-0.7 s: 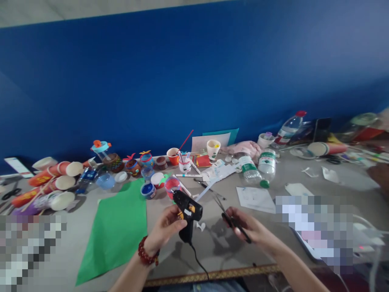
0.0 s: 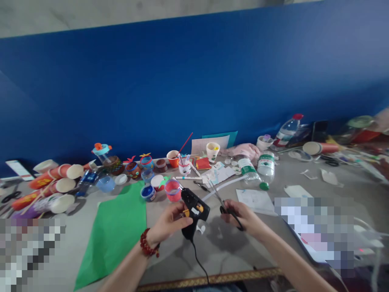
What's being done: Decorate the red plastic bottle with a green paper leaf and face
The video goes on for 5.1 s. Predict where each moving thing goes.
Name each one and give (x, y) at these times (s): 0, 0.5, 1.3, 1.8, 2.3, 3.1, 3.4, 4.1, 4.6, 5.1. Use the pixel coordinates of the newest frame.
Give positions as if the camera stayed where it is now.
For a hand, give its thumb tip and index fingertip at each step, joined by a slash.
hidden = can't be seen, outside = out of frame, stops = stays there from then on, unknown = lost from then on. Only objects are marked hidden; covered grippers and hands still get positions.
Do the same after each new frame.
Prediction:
black hot glue gun: (196, 208) (198, 195) (203, 198) (204, 204) (202, 214) (198, 213) (196, 210) (196, 211) (193, 209) (195, 206)
long translucent glue stick: (222, 185) (219, 181) (217, 186) (217, 194) (215, 199) (210, 198) (207, 196) (205, 196) (204, 189) (206, 189)
short cut piece of glue stick: hidden hidden hidden hidden hidden (210, 153) (212, 143) stops
black-handled scissors: (224, 208) (225, 201) (227, 200) (231, 201) (234, 208) (227, 207) stops
left hand: (192, 219)/(193, 214) (197, 206)/(194, 206) (202, 209)/(197, 208) (202, 214)/(199, 213) (199, 227)/(200, 219) (195, 228)/(198, 218) (193, 226)/(195, 217) (192, 226)/(194, 217) (191, 222)/(193, 210) (194, 219)/(197, 211)
right hand: (221, 214)/(229, 214) (221, 205)/(229, 207) (220, 202)/(230, 209) (223, 200)/(238, 207) (239, 215)/(240, 212) (219, 151)/(219, 151) (218, 136)/(217, 135) (219, 144)/(218, 144) (215, 191)/(216, 196) (201, 202)/(198, 202)

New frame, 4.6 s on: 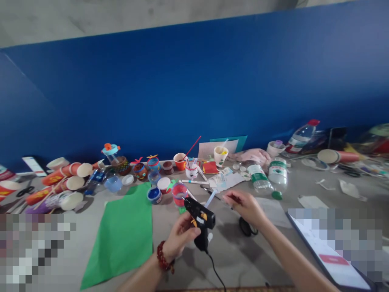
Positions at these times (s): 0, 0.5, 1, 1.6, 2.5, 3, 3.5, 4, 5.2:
black hot glue gun: (201, 216) (203, 213) (202, 210) (203, 210) (205, 212) (205, 212) (205, 211) (206, 209) (209, 212)
long translucent glue stick: (213, 195) (215, 195) (227, 215) (242, 225) (247, 228) (248, 231) (249, 231) (246, 231) (268, 259)
left hand: (199, 229)/(200, 217) (203, 227)/(205, 218) (200, 222)/(202, 210) (202, 225)/(204, 214) (204, 227)/(206, 215) (205, 228)/(206, 216) (204, 226)/(205, 215) (205, 224)/(204, 216) (206, 227)/(210, 220)
right hand: (223, 198)/(225, 203) (211, 209)/(207, 209) (238, 226)/(229, 216) (250, 231)/(235, 223) (244, 229)/(232, 224) (241, 232)/(231, 223) (241, 231)/(231, 219) (234, 228)/(232, 223) (231, 215)/(223, 198)

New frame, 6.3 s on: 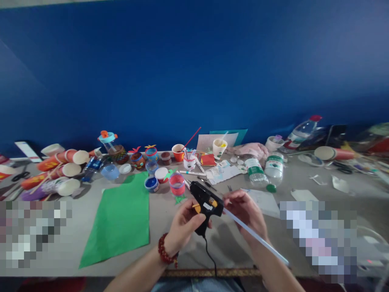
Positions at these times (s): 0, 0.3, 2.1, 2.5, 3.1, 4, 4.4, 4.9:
black hot glue gun: (207, 201) (206, 199) (209, 203) (228, 213) (224, 211) (225, 208) (223, 209) (221, 218)
long translucent glue stick: (254, 235) (239, 219) (263, 227) (266, 226) (262, 222) (262, 216) (260, 215) (261, 221)
small round paper eye: hidden hidden (183, 215) (183, 215) (183, 215) (183, 209) (188, 208) (196, 207)
left hand: (204, 215)/(204, 209) (203, 212)/(201, 207) (209, 215)/(211, 212) (216, 227)/(221, 227) (183, 215)/(184, 217) (179, 214)/(183, 214) (188, 209)/(188, 204) (198, 204)/(196, 199)
right hand: (245, 199)/(232, 199) (242, 224)/(246, 228) (241, 214)/(231, 206) (227, 220)/(220, 217) (222, 215)/(215, 219) (223, 214)/(217, 219) (223, 215)/(216, 219) (220, 223)/(216, 227)

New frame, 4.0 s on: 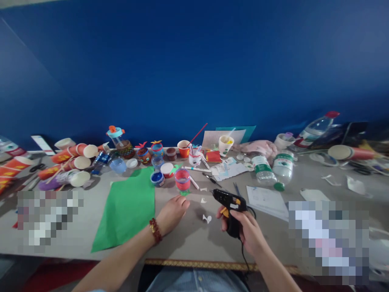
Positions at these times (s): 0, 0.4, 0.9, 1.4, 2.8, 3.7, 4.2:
black hot glue gun: (231, 204) (230, 204) (228, 212) (228, 212) (263, 203) (251, 195) (251, 198)
long translucent glue stick: (270, 213) (269, 212) (269, 217) (270, 219) (262, 241) (251, 229) (248, 219)
small round paper eye: (188, 204) (193, 203) (202, 201) (203, 201) (196, 202) (193, 202) (191, 209)
left hand: (184, 208)/(187, 209) (193, 203)/(193, 199) (203, 199)/(201, 194) (203, 198)/(202, 194) (193, 200)/(192, 195) (192, 200)/(191, 195) (192, 209)/(194, 199)
right hand: (229, 209)/(222, 214) (228, 210)/(221, 214) (226, 218)/(221, 222) (225, 218)/(220, 225) (273, 214)/(266, 195) (252, 201)/(248, 195) (196, 206)/(196, 206)

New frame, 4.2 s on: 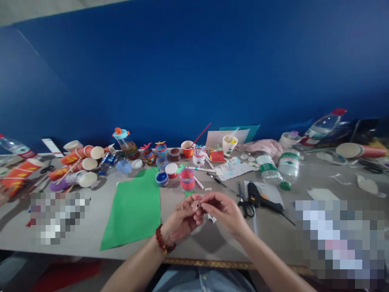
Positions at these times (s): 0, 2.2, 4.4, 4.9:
small round paper eye: (198, 206) (195, 186) (192, 184) (192, 183)
left hand: (198, 208)/(200, 198) (190, 185)/(189, 176) (187, 185)/(188, 177) unknown
right hand: (202, 204)/(202, 205) (198, 183)/(199, 186) stops

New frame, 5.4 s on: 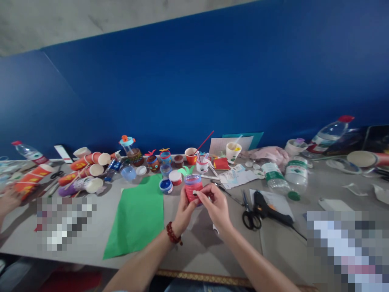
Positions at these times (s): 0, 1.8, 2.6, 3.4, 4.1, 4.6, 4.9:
long translucent glue stick: (260, 229) (260, 229) (260, 229) (260, 229) (260, 229) (260, 229) (264, 240)
red cut plastic bottle: hidden (200, 200) (194, 189) stops
small white paper cutout: (217, 230) (219, 227) (212, 208) (211, 212) (214, 216) (213, 215) (211, 213)
right hand: (200, 191)/(201, 195) (226, 228)/(222, 228) (211, 207)/(212, 206) (218, 220)/(210, 219) (218, 221)/(215, 222) (229, 222)/(221, 216) (274, 215)/(266, 200)

